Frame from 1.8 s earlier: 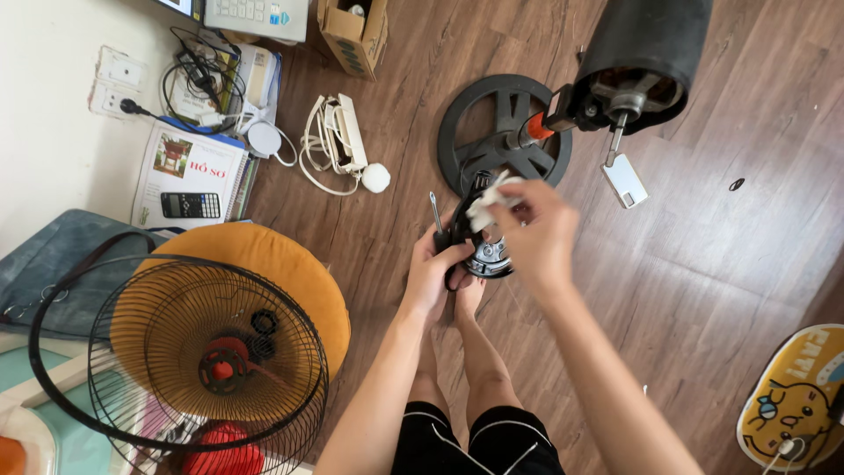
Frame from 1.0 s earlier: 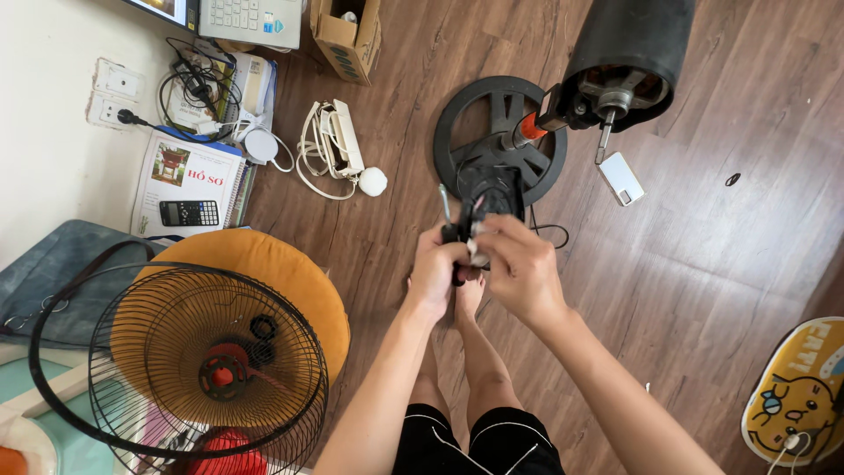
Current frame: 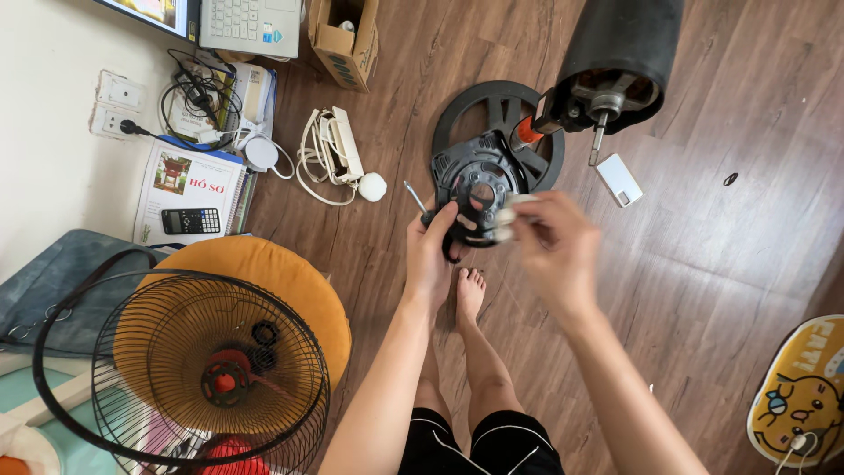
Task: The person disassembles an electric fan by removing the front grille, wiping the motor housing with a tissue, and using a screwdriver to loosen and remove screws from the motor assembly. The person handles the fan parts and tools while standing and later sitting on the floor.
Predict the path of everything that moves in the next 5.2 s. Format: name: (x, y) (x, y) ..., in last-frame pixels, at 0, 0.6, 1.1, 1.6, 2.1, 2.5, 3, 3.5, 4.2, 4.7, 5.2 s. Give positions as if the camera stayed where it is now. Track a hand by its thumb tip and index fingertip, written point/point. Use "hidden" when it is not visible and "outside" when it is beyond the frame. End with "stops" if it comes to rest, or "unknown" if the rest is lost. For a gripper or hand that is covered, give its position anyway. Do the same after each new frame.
black round plastic motor cover: (480, 191) (480, 188) (474, 191) (471, 210) (489, 218) (500, 220) (520, 204) (562, 176) (585, 92) stops
crumpled white tissue: (509, 216) (515, 218) (499, 225) (500, 226) (496, 235) (604, 254) (578, 268) (636, 171) (654, 70) (664, 68) (660, 96)
black-handled screwdriver: (429, 218) (437, 216) (432, 217) (425, 233) (441, 229) (432, 220) (459, 237) (475, 183) (516, 108) (519, 101) (513, 96)
left hand: (452, 204)/(464, 196) (463, 202)/(473, 194) (457, 206)/(467, 197) (452, 216)/(464, 204) (465, 223)/(470, 225) (460, 216)/(475, 207) (499, 233)/(486, 229) (513, 182)/(501, 156) (537, 107)/(527, 106) (539, 98)/(533, 98) (540, 98)/(522, 77)
right hand: (516, 219)/(513, 209) (530, 214)/(534, 211) (503, 229)/(507, 216) (505, 232)/(506, 221) (500, 243)/(503, 232) (612, 250)/(611, 241) (554, 248)/(550, 244) (620, 171)/(624, 161) (629, 72)/(640, 67) (631, 71)/(662, 50) (621, 89)/(661, 28)

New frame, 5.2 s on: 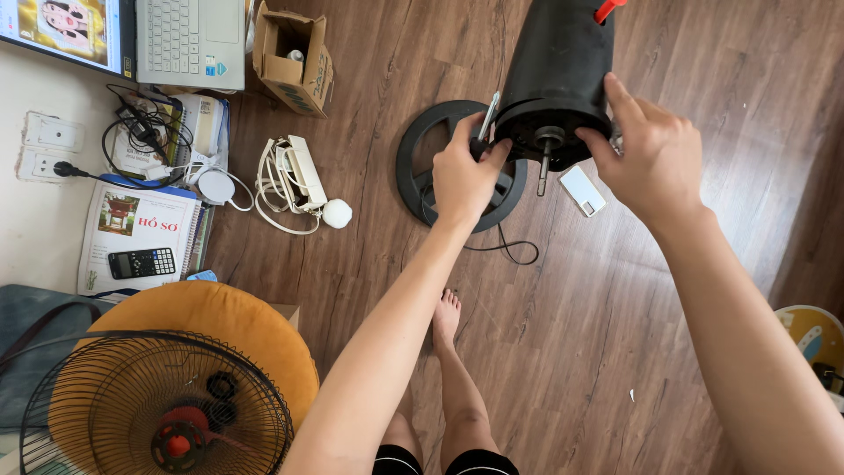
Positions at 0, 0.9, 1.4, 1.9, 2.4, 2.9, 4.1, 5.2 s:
crumpled white tissue: (617, 141) (624, 148) (622, 157) (636, 166) (636, 168) (629, 175) hidden hidden
black-handled screwdriver: (480, 140) (491, 142) (496, 143) (496, 144) (500, 138) (499, 139) (281, 376) (292, 411)
black wire fan grille with red hub: (178, 445) (178, 445) (178, 445) (178, 445) (178, 445) (178, 445) (186, 439) outside
left hand: (506, 142)/(488, 121) (524, 139)/(502, 141) (526, 141)/(505, 132) (520, 143)/(506, 143) (518, 137)/(514, 134) (517, 135)/(511, 133) (282, 375)/(284, 372) (298, 399)/(285, 410)
right hand: (581, 134)/(613, 80) (584, 143)/(610, 84) (586, 151)/(620, 88) (606, 156)/(633, 138) (606, 159)/(618, 163) (599, 161)/(609, 162) (315, 321)/(334, 310) (295, 298)/(299, 318)

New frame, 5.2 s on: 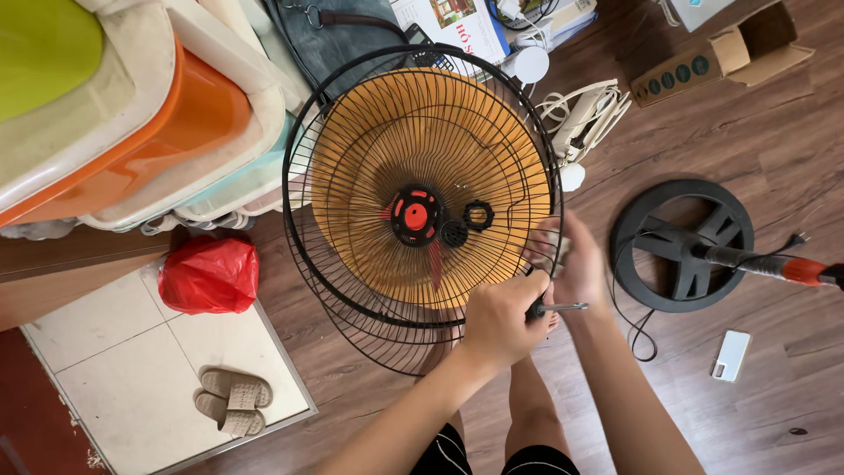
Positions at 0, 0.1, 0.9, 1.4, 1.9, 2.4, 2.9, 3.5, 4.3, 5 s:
crumpled white tissue: hidden hidden hidden hidden hidden hidden hidden (637, 291) outside outside
black-handled screwdriver: (543, 309) (541, 311) (553, 324) (551, 329) (524, 324) (526, 334) (533, 326) (549, 281) outside outside
black wire fan grille with red hub: (415, 215) (415, 214) (411, 200) (418, 198) (431, 178) (437, 177) (433, 176) (644, 230) stops
left hand: (556, 307)/(542, 302) (549, 308)/(540, 305) (559, 316)/(550, 307) (561, 312)/(549, 316) (546, 298)/(518, 316) (551, 303)/(523, 321) (558, 295)/(531, 314) (558, 282)/(552, 272) outside outside
right hand: (566, 214)/(552, 230) (511, 212)/(513, 214) (485, 212)/(486, 211) (564, 185)/(556, 181) (504, 195)/(497, 184) (497, 214)/(482, 199) (503, 210)/(492, 197) (642, 266)/(631, 269) outside outside

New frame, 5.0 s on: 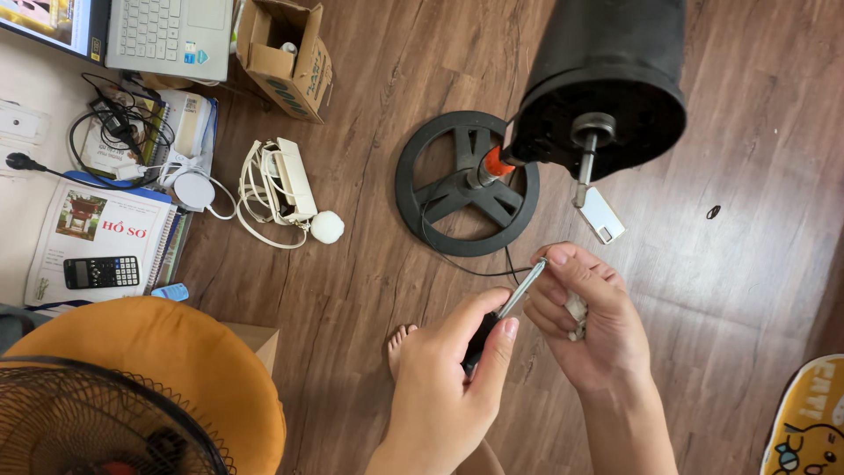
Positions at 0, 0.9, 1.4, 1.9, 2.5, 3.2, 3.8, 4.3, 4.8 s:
black round plastic motor cover: (596, 125) (596, 125) (596, 125) (596, 125) (596, 125) (596, 125) (596, 125) (564, 138) (571, 151)
crumpled white tissue: (576, 315) (573, 293) (572, 296) (571, 295) (512, 234) (505, 219) (715, 172) (650, 96) (669, 131)
black-handled screwdriver: (496, 319) (491, 294) (498, 293) (496, 286) (472, 226) (470, 198) (507, 206) (509, 201) (505, 208)
small metal screw: (543, 260) (537, 251) (550, 245) (549, 232) (518, 164) (502, 135) (524, 137) (521, 136) (530, 147)
left hand: (512, 320)/(509, 300) (499, 305)/(495, 276) (512, 301)/(505, 264) (512, 288)/(509, 275) (486, 223)/(502, 157) (474, 202)/(488, 142) (503, 191)/(522, 152) (507, 195)/(515, 150) (504, 212)/(522, 159)
right hand: (563, 253)/(542, 263) (555, 246)/(540, 251) (568, 241)/(547, 247) (566, 235)/(541, 234) (522, 173)/(507, 170) (514, 155)/(505, 169) (643, 109)/(700, 71) (556, 121)/(587, 4) (588, 126)/(586, 66)

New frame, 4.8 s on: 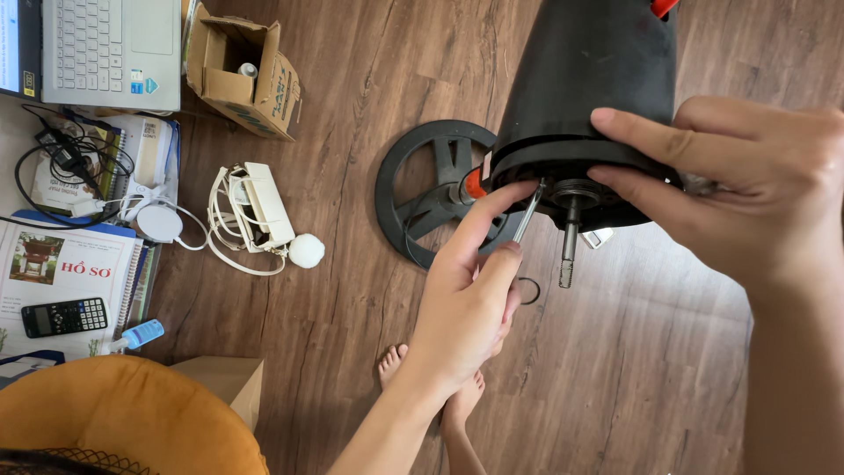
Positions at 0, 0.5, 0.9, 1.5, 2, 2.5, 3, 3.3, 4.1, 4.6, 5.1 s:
black round plastic motor cover: (580, 182) (601, 214) (615, 213) (617, 220) (622, 246) (624, 256) (628, 245) (592, 237) (531, 232) stops
crumpled white tissue: (699, 183) hidden hidden hidden hidden hidden (760, 226) (692, 210) hidden hidden hidden
black-handled screwdriver: (514, 245) (526, 273) (546, 274) (568, 278) (576, 299) (569, 307) (572, 289) (545, 274) (476, 276) (480, 278) (471, 265)
small metal screw: (543, 182) (563, 215) (578, 203) hidden hidden hidden (585, 233) hidden hidden hidden hidden
left hand: (514, 251)/(533, 193) (530, 277)/(550, 214) (544, 273)/(565, 212) (567, 282)/(577, 220) (573, 304)/(581, 248) (567, 317)/(575, 258) (571, 297)/(576, 262) (540, 289)/(564, 306) (482, 265)/(495, 274) (489, 286)/(480, 260) (479, 280)/(460, 276)
right hand: (609, 166)/(614, 106) (636, 212)/(634, 167) (655, 194)/(647, 145) (649, 212)/(630, 175) (657, 253)/(643, 209) (654, 262)/(637, 250) (650, 233)/(677, 128) (616, 235)/(600, 136) (543, 232)/(534, 153) (538, 228)/(532, 149) (533, 225)/(531, 146)

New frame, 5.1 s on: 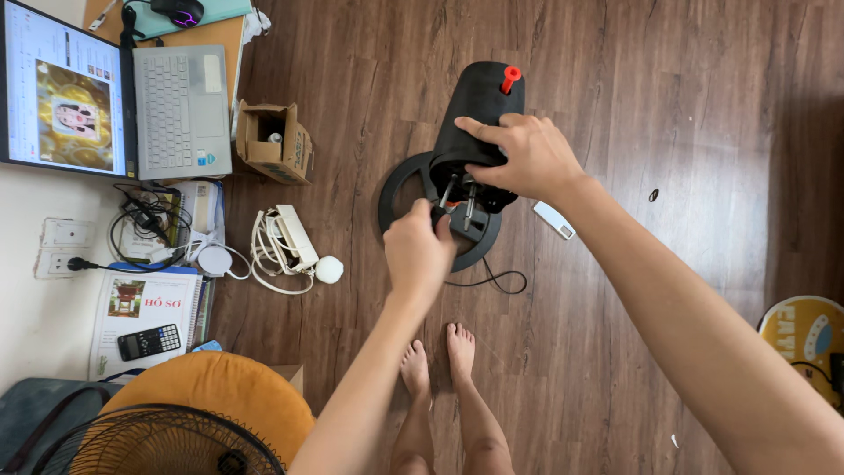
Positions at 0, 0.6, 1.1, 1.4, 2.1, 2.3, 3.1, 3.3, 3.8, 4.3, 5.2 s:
left hand: (446, 220)/(433, 220) (430, 208)/(446, 210) (446, 219)/(442, 205) (442, 210)/(451, 210) (449, 230)/(442, 208) (454, 225)/(444, 205) (448, 221)/(443, 213) (458, 208)/(449, 204) (449, 203)/(456, 213) (450, 208)/(449, 215) (447, 214)/(433, 222)

